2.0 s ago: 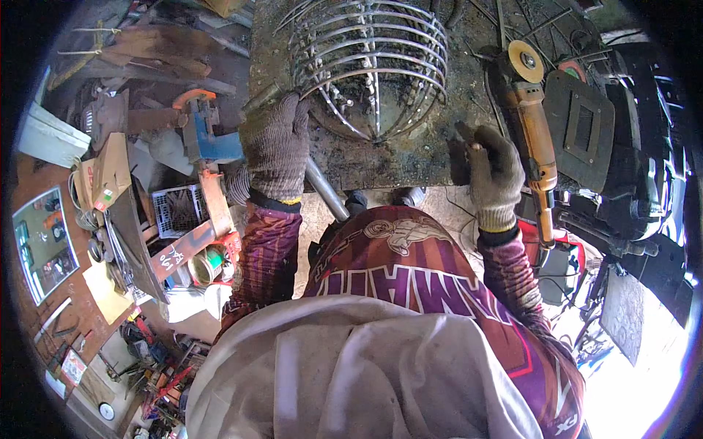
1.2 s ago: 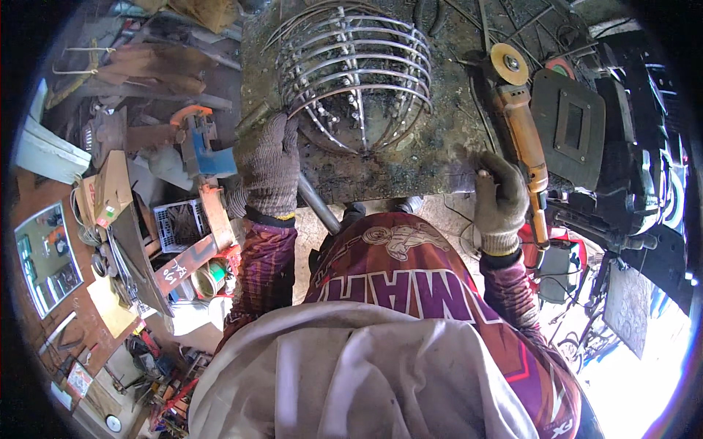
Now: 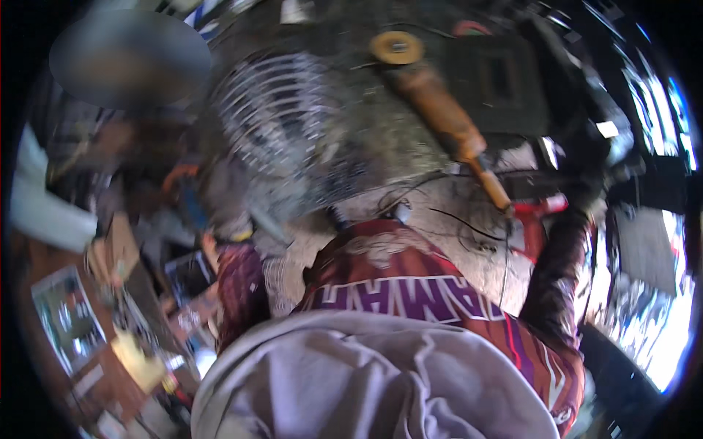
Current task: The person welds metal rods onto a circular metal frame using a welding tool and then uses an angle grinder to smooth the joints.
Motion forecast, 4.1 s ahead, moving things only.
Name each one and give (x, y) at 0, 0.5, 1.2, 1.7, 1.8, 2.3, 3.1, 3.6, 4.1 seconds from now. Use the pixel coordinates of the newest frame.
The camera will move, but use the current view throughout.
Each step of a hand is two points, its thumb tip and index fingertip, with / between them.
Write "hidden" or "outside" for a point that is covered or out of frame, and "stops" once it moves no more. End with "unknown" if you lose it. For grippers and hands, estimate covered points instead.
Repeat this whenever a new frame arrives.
welding electrode holder: (617, 175) (620, 169) (576, 152) (324, 21) (318, 23) (231, 93) (236, 108) stops
curved metal rod: (257, 117) (274, 119) (280, 119) (276, 121) (279, 121) stops
left hand: (237, 167)/(227, 161) (235, 169)/(226, 166) (242, 166)/(234, 164) (243, 162)/(240, 166) (245, 164)/(242, 167) (245, 168)/(240, 167) (244, 167)/(236, 163) stops
right hand: (577, 165)/(578, 162) (595, 155)/(596, 157) (583, 184)/(570, 183) (467, 71)/(465, 55) (456, 70)/(459, 46) (391, 107)/(400, 62) (389, 118)/(395, 71) (382, 121)/(391, 67) (377, 122)/(390, 70)

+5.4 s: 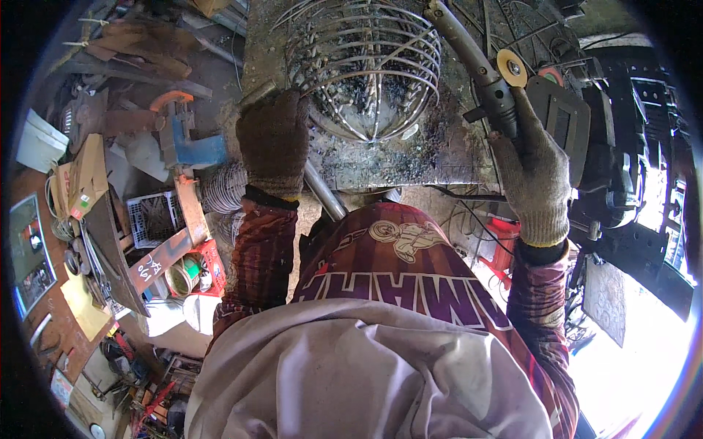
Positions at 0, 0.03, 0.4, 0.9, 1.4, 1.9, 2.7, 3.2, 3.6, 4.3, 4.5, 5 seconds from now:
welding electrode holder: (479, 69) (479, 69) (481, 70) (480, 70) (487, 89) hidden hidden (480, 83) (480, 81) (481, 77) (476, 73) hidden
right hand: (500, 134)/(518, 91) (500, 134)/(518, 91) (500, 134)/(519, 92) (497, 134)/(514, 96) (493, 137)/(515, 122) (513, 150)/(529, 111) (497, 138)/(516, 100) (491, 140)/(509, 110) (505, 146)/(523, 116) (491, 147)/(512, 98) (490, 144)/(511, 100) (487, 141)/(505, 118)

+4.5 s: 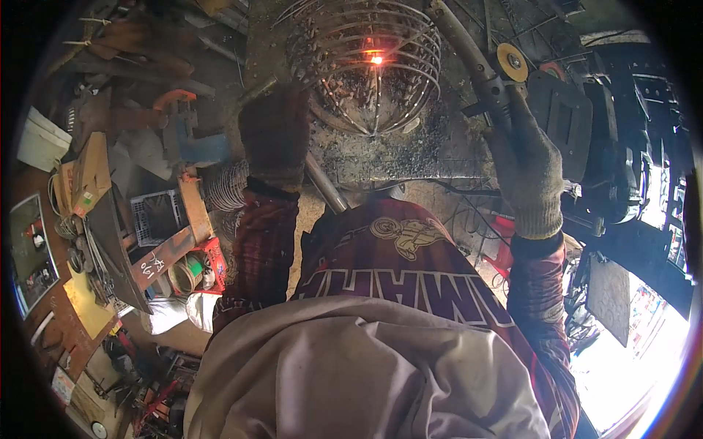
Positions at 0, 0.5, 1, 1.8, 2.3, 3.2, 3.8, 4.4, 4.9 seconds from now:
welding electrode holder: (477, 64) hidden hidden (490, 70) (479, 80) (627, 239) (647, 292) (622, 234) (601, 225)
left hand: (305, 95)/(295, 89) (308, 96)/(299, 84) (311, 97)/(302, 81) (310, 98)/(304, 82) (306, 103)/(297, 87) (313, 148)/(311, 135) (320, 170)/(323, 164) (301, 154)/(299, 150) (314, 136)/(309, 119)
right hand: (492, 131)/(511, 89) (489, 128)/(506, 106) (492, 132)/(508, 106) (497, 133)/(513, 90) (487, 133)/(507, 111) (612, 264)/(620, 253) (621, 306)/(622, 285) (590, 232)/(598, 226) (574, 224)/(577, 217)

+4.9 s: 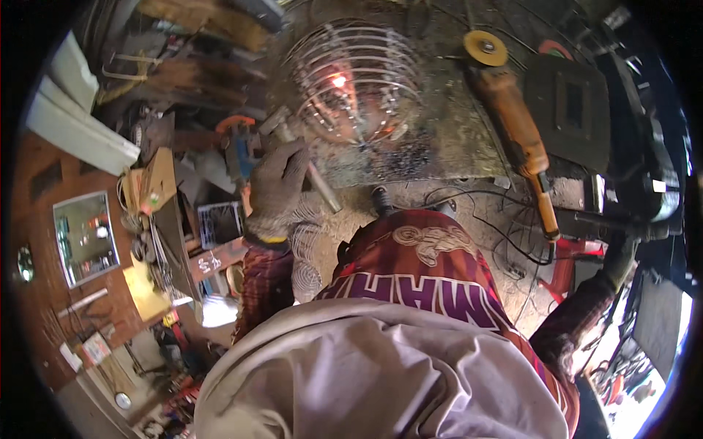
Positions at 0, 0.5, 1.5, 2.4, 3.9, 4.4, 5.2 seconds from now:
curved metal rod: (343, 86) (354, 83) (357, 95) (356, 97) (355, 85) (353, 86) (344, 89)
left hand: (306, 156)/(305, 143) (309, 123)/(299, 115) (311, 127)/(304, 120) (308, 129)/(303, 122) (316, 130)/(308, 127) (318, 130)/(309, 130) (311, 131)/(301, 130)
right hand: (620, 234)/(623, 224) (447, 108)/(451, 88) (431, 106)/(432, 96) (431, 108)/(432, 99) (425, 106)/(430, 99) (422, 107)/(430, 102) (417, 109)/(425, 103)

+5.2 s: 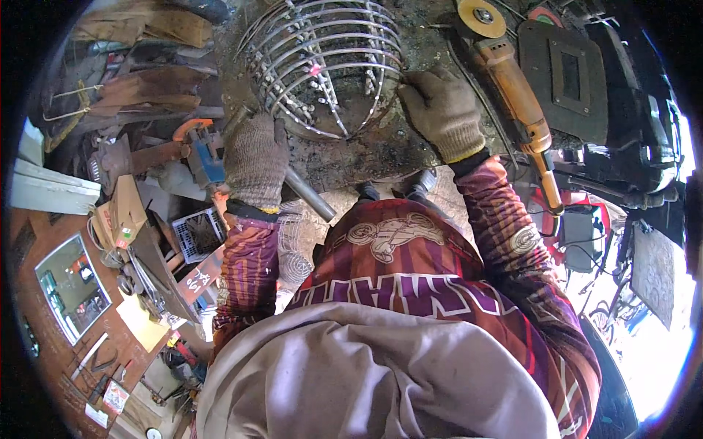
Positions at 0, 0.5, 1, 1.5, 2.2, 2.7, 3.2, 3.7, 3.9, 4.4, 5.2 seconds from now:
straight metal rod: (481, 97) (481, 97) (481, 97) (481, 97) (481, 97) (479, 118) (452, 226) (311, 134) (300, 133) (335, 100) (339, 95)
left hand: (280, 125)/(268, 125) (279, 118)/(267, 127) (277, 118)/(265, 121) (295, 144)/(252, 116) (288, 161)/(256, 140) (291, 176)/(263, 158) (427, 195)/(449, 164) (278, 219)/(272, 179) (276, 230)/(263, 185) (318, 207)/(303, 146) (333, 191)/(314, 143)
right hand: (405, 88)/(412, 79) (404, 93)/(410, 86) (403, 91)/(406, 82) (417, 88)/(423, 68) (495, 136)/(495, 129) (501, 154)/(498, 138) (486, 234)/(468, 211) (442, 101)/(440, 87) (418, 93)/(419, 77) (408, 92)/(404, 78) (407, 94)/(405, 82)

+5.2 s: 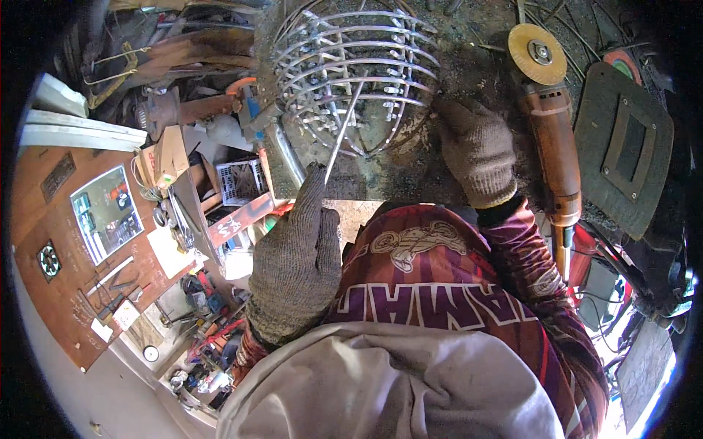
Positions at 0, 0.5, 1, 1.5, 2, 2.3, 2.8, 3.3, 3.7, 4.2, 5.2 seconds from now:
welding electrode holder: (657, 309) (657, 309) (657, 309) (657, 309) (657, 309) (657, 309) (657, 309) (657, 309) (662, 281) (656, 360) (516, 170)
orange angle grinder: (556, 148) (556, 148) (556, 148) (556, 148) (548, 140) (559, 145) (573, 101) (576, 139) stops
straight metal rod: (343, 132) (343, 132) (343, 133) (339, 140) (348, 142) (333, 175) (338, 167) (342, 161) (345, 156) (341, 175) (340, 181)
left hand: (328, 219)/(317, 172) (337, 220)/(320, 169) (332, 219)/(317, 169) (323, 206)/(319, 164) (332, 193)/(329, 151) (342, 189)/(337, 151) (344, 190)/(337, 161) (339, 190)/(335, 153) (339, 184)/(329, 155) (349, 192)/(338, 166) (350, 201)/(343, 157)
right hand: (438, 119)/(439, 104) (437, 119)/(438, 103) (438, 119)/(439, 102) (499, 191)/(514, 163) (531, 169)/(579, 128) (537, 167)/(579, 149) (547, 112)/(584, 111) (624, 274)/(637, 281) (643, 246)/(653, 239) (654, 342)/(659, 326) (536, 176)/(559, 128)

